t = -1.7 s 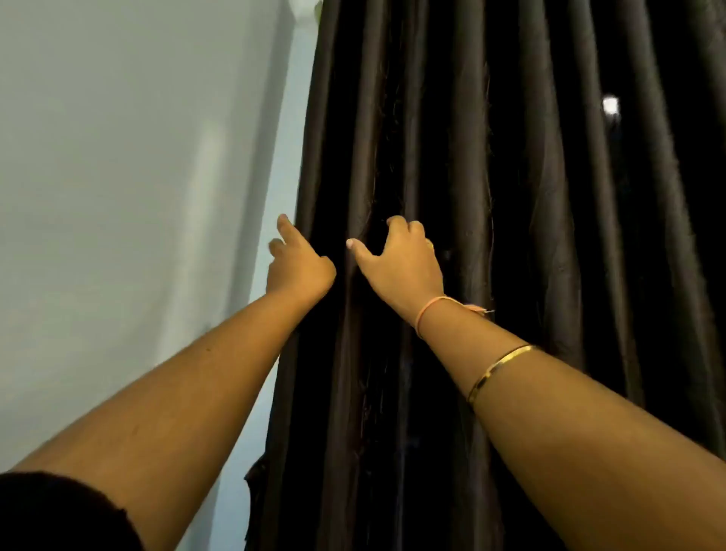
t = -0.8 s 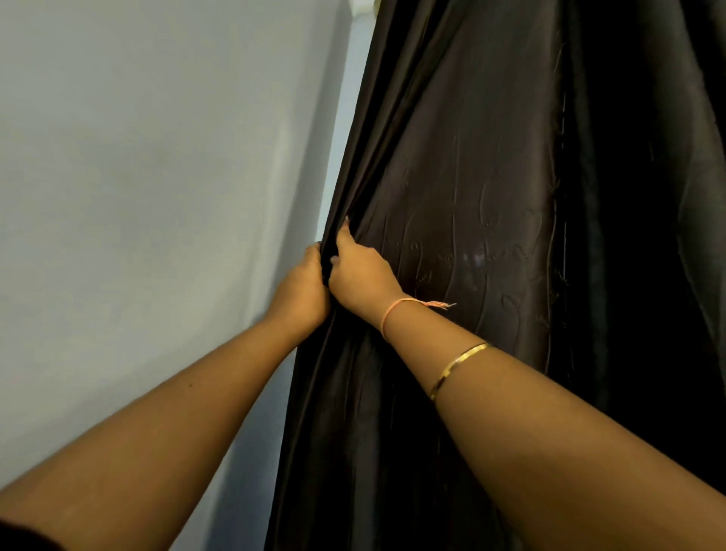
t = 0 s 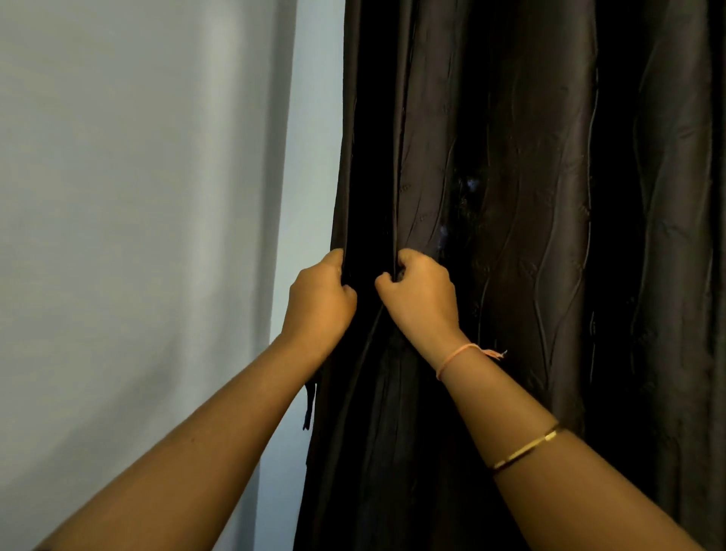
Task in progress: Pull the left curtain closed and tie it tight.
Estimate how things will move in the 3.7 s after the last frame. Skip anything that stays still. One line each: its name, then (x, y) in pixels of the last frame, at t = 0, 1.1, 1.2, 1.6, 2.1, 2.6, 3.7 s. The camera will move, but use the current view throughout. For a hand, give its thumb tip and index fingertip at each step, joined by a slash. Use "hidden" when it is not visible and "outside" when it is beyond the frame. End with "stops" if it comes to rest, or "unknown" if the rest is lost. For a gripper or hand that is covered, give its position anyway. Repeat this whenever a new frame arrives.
dark brown curtain: (488, 273) (476, 339) (479, 342) (485, 345) (504, 339) (494, 341) (521, 316)
left hand: (343, 278)/(353, 256) (349, 437)/(360, 397) (356, 427)/(362, 394) (378, 409)/(387, 402) (396, 396)/(406, 388) (379, 435)/(396, 376) (433, 426)/(426, 377)
right hand: (386, 270)/(392, 279) (358, 425)/(357, 409) (354, 433)/(353, 410) (432, 393)/(420, 374) (482, 380)/(498, 380) (374, 449)/(378, 436) (628, 347)/(715, 318)

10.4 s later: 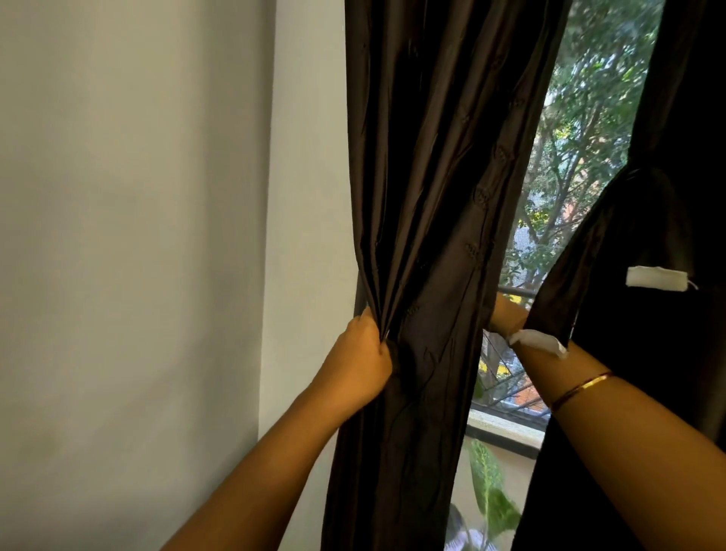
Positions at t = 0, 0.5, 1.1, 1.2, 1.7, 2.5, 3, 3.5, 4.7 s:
dark brown curtain: (433, 261) (423, 271) (408, 261) (407, 262) (414, 259) (419, 279) (413, 282) (406, 271) (408, 264)
brown fabric curtain tie: hidden (490, 333) (448, 346) (441, 349) (405, 360) (415, 373) (406, 340) (403, 325) (406, 314)
left hand: (386, 326)/(388, 310) (381, 324)/(372, 303) (425, 334)/(388, 317) (401, 316)/(405, 327) (391, 331)/(420, 350) (403, 337)/(423, 358) (420, 346)/(439, 338) (409, 339)/(410, 324) (396, 314)/(394, 312)
right hand: (460, 298)/(443, 292) (489, 281)/(482, 311) (405, 299)/(396, 292) (400, 304)/(400, 291) (423, 321)/(410, 316) (421, 365)/(420, 394) (389, 326)/(400, 336) (407, 310)/(412, 309) (418, 291)/(401, 296)

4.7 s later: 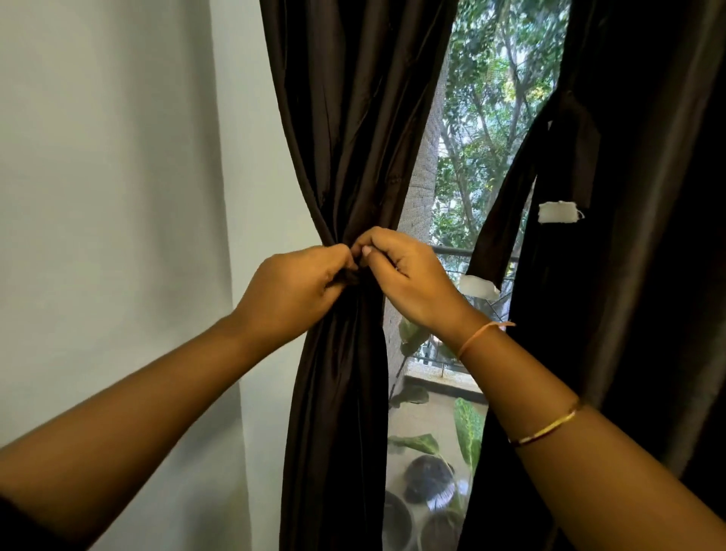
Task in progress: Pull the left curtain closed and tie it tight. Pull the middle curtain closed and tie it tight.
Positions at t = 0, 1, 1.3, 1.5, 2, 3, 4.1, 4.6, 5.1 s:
dark brown curtain: (357, 222) (359, 224) outside stops
dark brown curtain: (607, 284) (607, 284) (607, 284) (607, 284) (607, 284) outside outside outside outside
brown fabric curtain tie: (355, 270) (359, 270) (347, 276) (337, 273) (343, 268) (373, 257) stops
left hand: (348, 272)/(348, 271) (362, 269)/(365, 265) (318, 247)/(321, 253) (299, 232)/(303, 224) (310, 235)/(314, 224) (718, 179)/(672, 122) outside outside outside
right hand: (370, 248)/(353, 255) (363, 274)/(360, 263) (368, 274)/(372, 279) (368, 272)/(371, 278) (386, 270)/(393, 274) outside outside outside outside

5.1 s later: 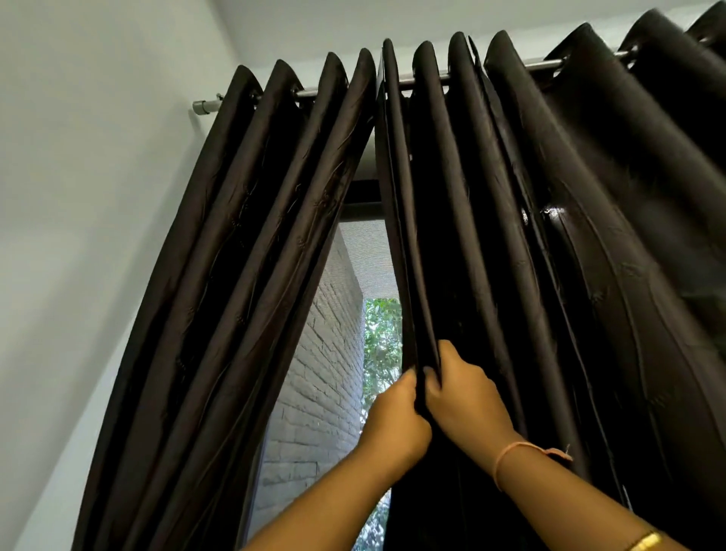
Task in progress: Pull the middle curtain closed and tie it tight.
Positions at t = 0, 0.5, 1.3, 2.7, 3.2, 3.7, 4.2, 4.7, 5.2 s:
dark brown curtain: (482, 318) (565, 316) (576, 336) (537, 414) (554, 428) (566, 461) (550, 487) (563, 510) (569, 523)
left hand: (419, 404)/(433, 360) (526, 383)/(543, 358) (523, 409)/(534, 381) (475, 431)/(484, 436) (463, 451)/(462, 401) (497, 546)/(490, 526) outside outside outside
right hand: (424, 362)/(431, 359) (527, 316)/(517, 260) (528, 370)/(572, 301) (465, 512)/(448, 442) (558, 393)/(552, 350) (535, 548)/(538, 493) outside outside outside

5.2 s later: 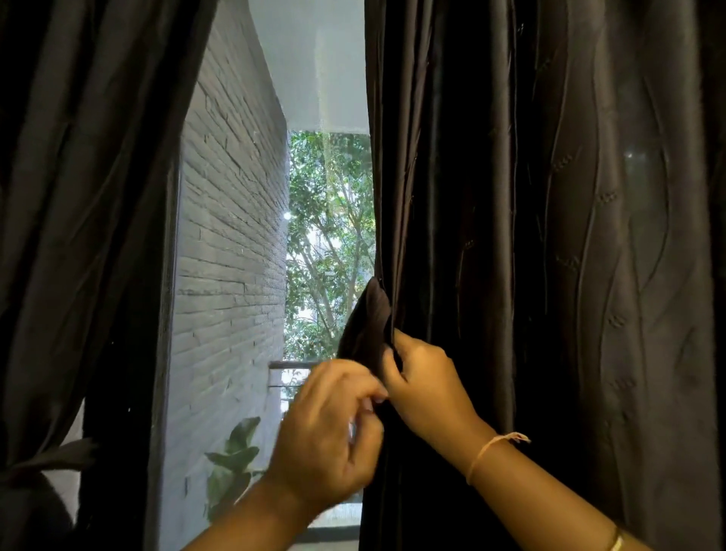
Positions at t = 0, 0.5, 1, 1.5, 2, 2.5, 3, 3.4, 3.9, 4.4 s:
dark brown curtain: (442, 278) (442, 289) (442, 292) (437, 294) (442, 302) (440, 311) (436, 303) (422, 305) (420, 308) (416, 317)
brown curtain tie with white ends: (361, 335) (340, 324) (352, 315) (346, 311) (334, 311) (347, 325) (347, 323) (343, 324) (337, 324) (333, 326)
left hand: (362, 390)/(377, 382) (383, 340)/(385, 332) (389, 338)/(389, 340) (379, 335)/(385, 347) (366, 340)/(367, 345) (393, 341)/(390, 353) (375, 341)/(377, 371) (374, 345)/(368, 352) (377, 340)/(386, 345) (377, 343)/(370, 345)
right hand: (375, 344)/(377, 355) (377, 349)/(369, 354) (384, 348)/(382, 325) (373, 359)/(368, 335) (395, 375)/(397, 339) (375, 385)/(374, 332) (455, 327)/(493, 283) (383, 394)/(386, 350) (372, 392)/(366, 351) (464, 340)/(491, 316)

